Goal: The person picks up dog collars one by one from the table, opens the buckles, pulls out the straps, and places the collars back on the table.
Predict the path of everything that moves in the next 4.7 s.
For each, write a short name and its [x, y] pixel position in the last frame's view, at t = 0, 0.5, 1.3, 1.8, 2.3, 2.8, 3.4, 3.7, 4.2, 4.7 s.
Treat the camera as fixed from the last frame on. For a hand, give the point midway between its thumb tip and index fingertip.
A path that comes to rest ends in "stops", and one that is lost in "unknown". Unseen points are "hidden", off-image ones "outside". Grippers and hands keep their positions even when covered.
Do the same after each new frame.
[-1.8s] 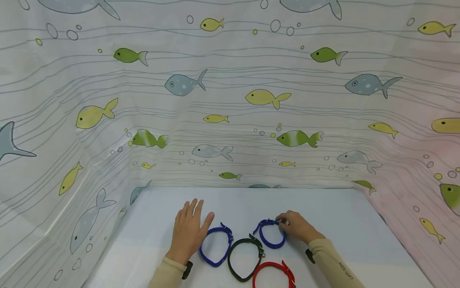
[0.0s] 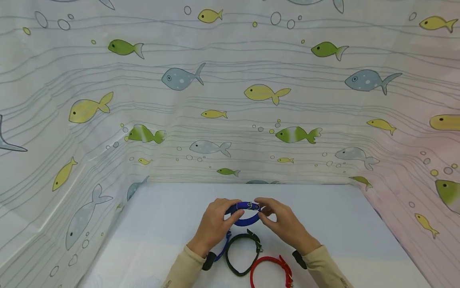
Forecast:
blue dog collar: [246, 214] [243, 222] stops
left hand: [239, 209] [242, 218] stops
right hand: [252, 210] [246, 217] [247, 223] [249, 222] [247, 222] [248, 218] [246, 218] [248, 216] [245, 223] [248, 218]

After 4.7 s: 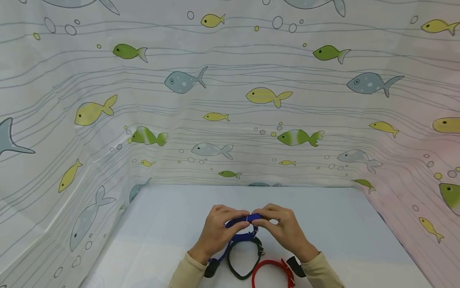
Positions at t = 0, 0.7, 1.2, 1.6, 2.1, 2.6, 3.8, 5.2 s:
blue dog collar: [243, 226] [243, 227] [247, 223] [247, 224] [250, 224] stops
right hand: [250, 220] [251, 219] [248, 219] [253, 216] [257, 213] [254, 216] [245, 214] [250, 218]

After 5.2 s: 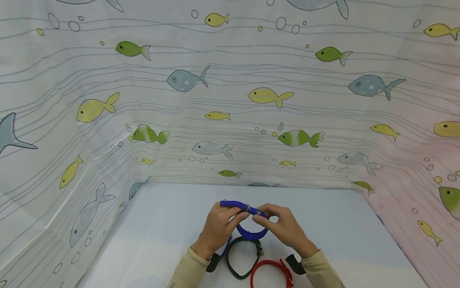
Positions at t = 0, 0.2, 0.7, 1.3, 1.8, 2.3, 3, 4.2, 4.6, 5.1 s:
blue dog collar: [251, 222] [251, 221] [249, 222] [248, 221] [251, 224] [250, 223] [249, 223] [249, 227] [248, 228] [247, 210]
left hand: [244, 214] [244, 213] [242, 214] [240, 212] [242, 215] [239, 213] [240, 215] [241, 212] [238, 210] [218, 192]
right hand: [250, 218] [250, 217] [249, 218] [249, 217] [249, 220] [248, 218] [248, 217] [249, 217] [248, 215] [270, 198]

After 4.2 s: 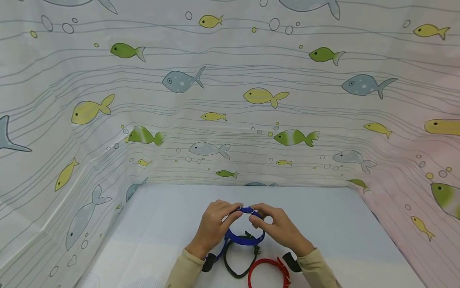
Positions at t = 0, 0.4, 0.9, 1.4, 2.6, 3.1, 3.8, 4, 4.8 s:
blue dog collar: [245, 226] [244, 227] [244, 209] [246, 200] [248, 202] [249, 209] stops
left hand: [237, 211] [235, 210] [215, 192] [208, 185] [206, 188] [206, 203] [217, 224] [219, 224] [235, 228]
right hand: [245, 216] [244, 214] [266, 197] [280, 191] [288, 194] [293, 217] [279, 263] [277, 268] [269, 251]

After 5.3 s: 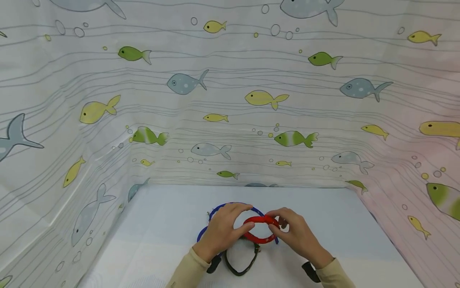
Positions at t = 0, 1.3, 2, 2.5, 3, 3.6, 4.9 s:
red dog collar: [261, 229] [252, 231] [251, 233] [251, 230] stops
right hand: [264, 224] [252, 225] [252, 223] stops

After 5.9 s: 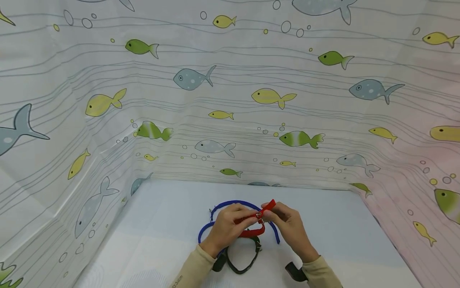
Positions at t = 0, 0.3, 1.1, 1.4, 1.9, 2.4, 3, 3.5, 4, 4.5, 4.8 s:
right hand: [260, 212] [260, 212] [258, 213] [256, 213] [250, 215] [256, 216] [255, 221] stops

